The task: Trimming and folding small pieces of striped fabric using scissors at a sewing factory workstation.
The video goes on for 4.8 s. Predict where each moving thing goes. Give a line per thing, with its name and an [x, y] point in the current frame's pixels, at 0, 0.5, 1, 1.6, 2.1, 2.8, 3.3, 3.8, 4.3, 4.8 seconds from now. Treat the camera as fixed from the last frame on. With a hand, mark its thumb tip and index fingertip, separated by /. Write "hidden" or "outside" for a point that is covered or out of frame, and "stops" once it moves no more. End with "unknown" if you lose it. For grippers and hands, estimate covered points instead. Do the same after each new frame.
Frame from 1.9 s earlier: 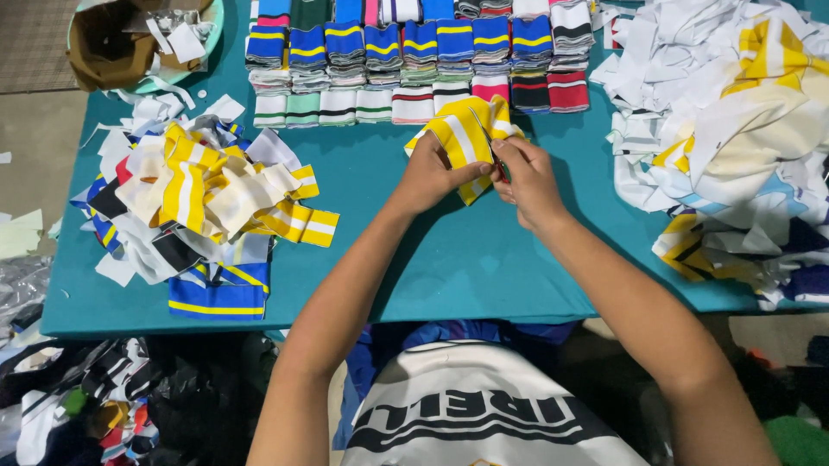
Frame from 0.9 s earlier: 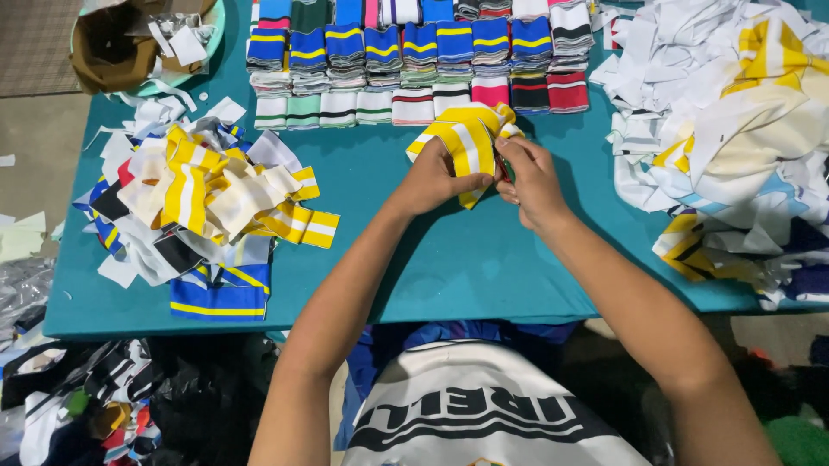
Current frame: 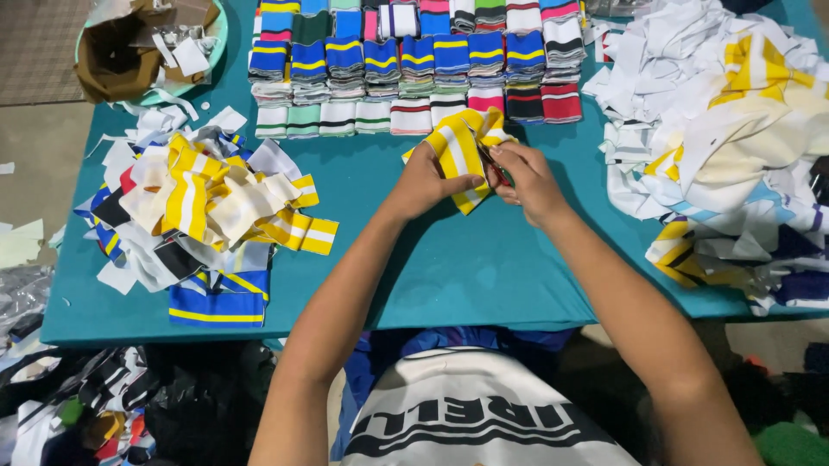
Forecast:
yellow and white striped fabric piece: [462, 150] [452, 149] [491, 181] [484, 159] [486, 171] [478, 156] [459, 148] [462, 146] [448, 152] [455, 151]
small thread snips: [492, 166] [531, 135] [558, 127] [529, 135] [535, 145] [546, 124] [501, 164] [537, 131] [494, 157] [516, 151]
left hand: [484, 182]/[464, 151] [429, 112]/[438, 116] [501, 216]/[512, 190] [486, 141]/[487, 139] [482, 153]/[479, 169] [461, 143]/[450, 154] [465, 143]/[447, 149] [449, 141]/[439, 141] [462, 141]/[454, 141] [439, 133]/[434, 138]
right hand: [490, 144]/[490, 176] [501, 140]/[511, 142] [532, 146]/[527, 136] [501, 140]/[518, 159] [500, 160]/[514, 167] [509, 138]/[511, 140] [483, 154]/[475, 144] [520, 137]/[528, 121] [491, 163]/[492, 156] [500, 154]/[506, 139]

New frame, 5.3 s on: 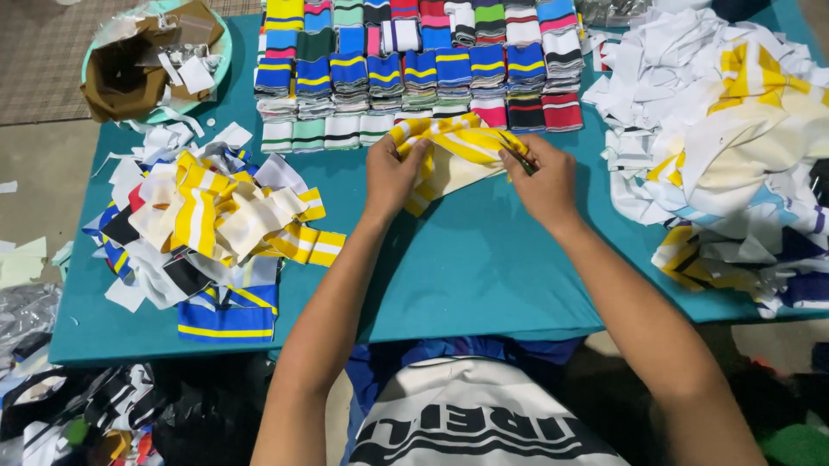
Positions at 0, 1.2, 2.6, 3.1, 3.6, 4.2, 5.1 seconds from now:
yellow and white striped fabric piece: [453, 153] [465, 156] [466, 171] [462, 185] [460, 181] [460, 166] [466, 162]
small thread snips: [521, 158] [541, 142] [516, 154] [498, 169] [490, 182] [523, 153] [482, 159]
left hand: [427, 136]/[418, 134] [430, 149]/[445, 130] [427, 180]/[430, 161] [422, 177]/[428, 160] [429, 146]/[431, 137] [452, 162]/[444, 125] [468, 158]/[465, 109]
right hand: [503, 152]/[506, 151] [514, 139]/[521, 125] [509, 152]/[514, 135] [485, 179]/[496, 157] [476, 191]/[481, 175] [499, 147]/[502, 140] [480, 144]/[480, 186]

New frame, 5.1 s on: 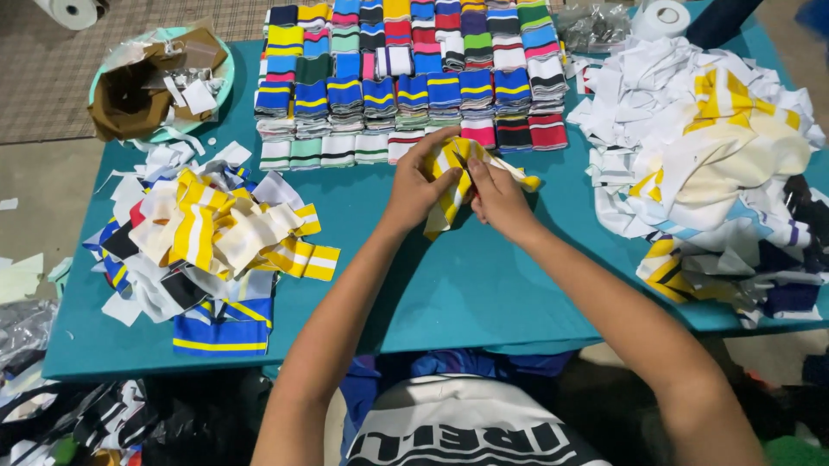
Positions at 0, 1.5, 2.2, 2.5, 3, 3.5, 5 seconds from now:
left hand: [462, 170]/[459, 124] [462, 176]/[446, 122] [465, 178]/[445, 120] [477, 190]/[458, 126] [474, 188]/[454, 122] [477, 193]/[459, 124] [477, 203]/[464, 128]

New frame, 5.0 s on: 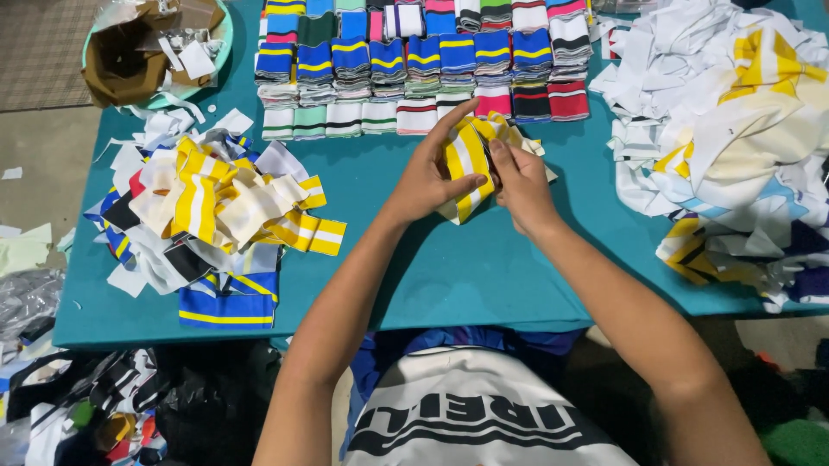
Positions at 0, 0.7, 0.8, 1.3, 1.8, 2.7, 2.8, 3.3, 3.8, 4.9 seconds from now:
yellow and white striped fabric piece: [471, 155] [461, 160] [453, 155] [483, 128] [478, 134] [476, 139] stops
small thread snips: [494, 162] [510, 154] [506, 150] [569, 128] [476, 159] [477, 152] [478, 153] [480, 154] [483, 155] [491, 156]
left hand: [489, 183]/[477, 100] [439, 123]/[445, 96] [411, 119]/[423, 95] [449, 133]/[449, 100] [452, 139]/[430, 80] [473, 159]/[454, 91] [474, 160]/[455, 92] [474, 159]/[454, 89] [480, 166]/[460, 93] [489, 179]/[474, 100]
right hand: [493, 136]/[496, 176] [481, 140]/[488, 152] [486, 162]/[504, 140] [552, 118]/[564, 96] [489, 140]/[489, 190] [488, 135]/[483, 184] [487, 135]/[484, 184] [490, 139]/[483, 178] [490, 137]/[485, 170] [497, 135]/[490, 170]

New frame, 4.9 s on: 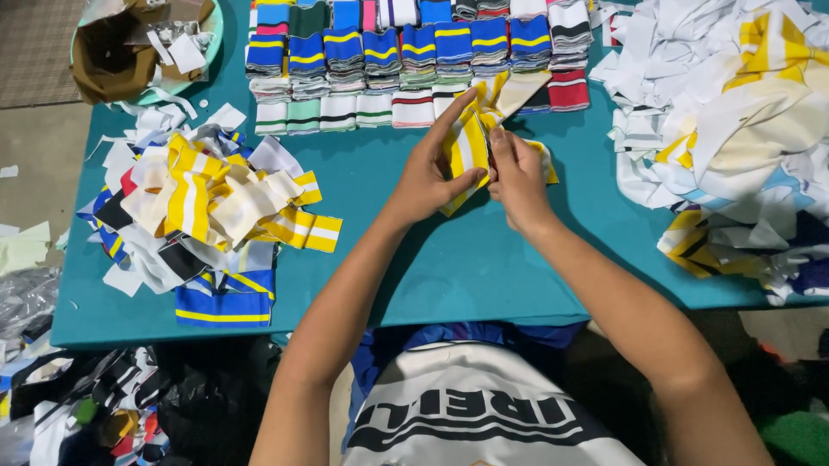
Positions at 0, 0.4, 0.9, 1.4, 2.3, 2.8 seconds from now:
yellow and white striped fabric piece: [477, 136] [477, 135] [464, 126] [459, 106] [463, 139] [465, 150]
small thread snips: [490, 149] [490, 149] [511, 143] [575, 110] [465, 149] [471, 147]
left hand: [488, 172]/[471, 91] [487, 169]/[474, 94] [458, 137]/[440, 78] [420, 105]/[395, 53] [450, 128]/[415, 66] [461, 138]/[437, 77]
right hand: [495, 127]/[489, 163] [492, 132]/[485, 153] [491, 131]/[485, 150] [560, 90]/[559, 97] [470, 134]/[468, 179] [477, 126]/[478, 178]

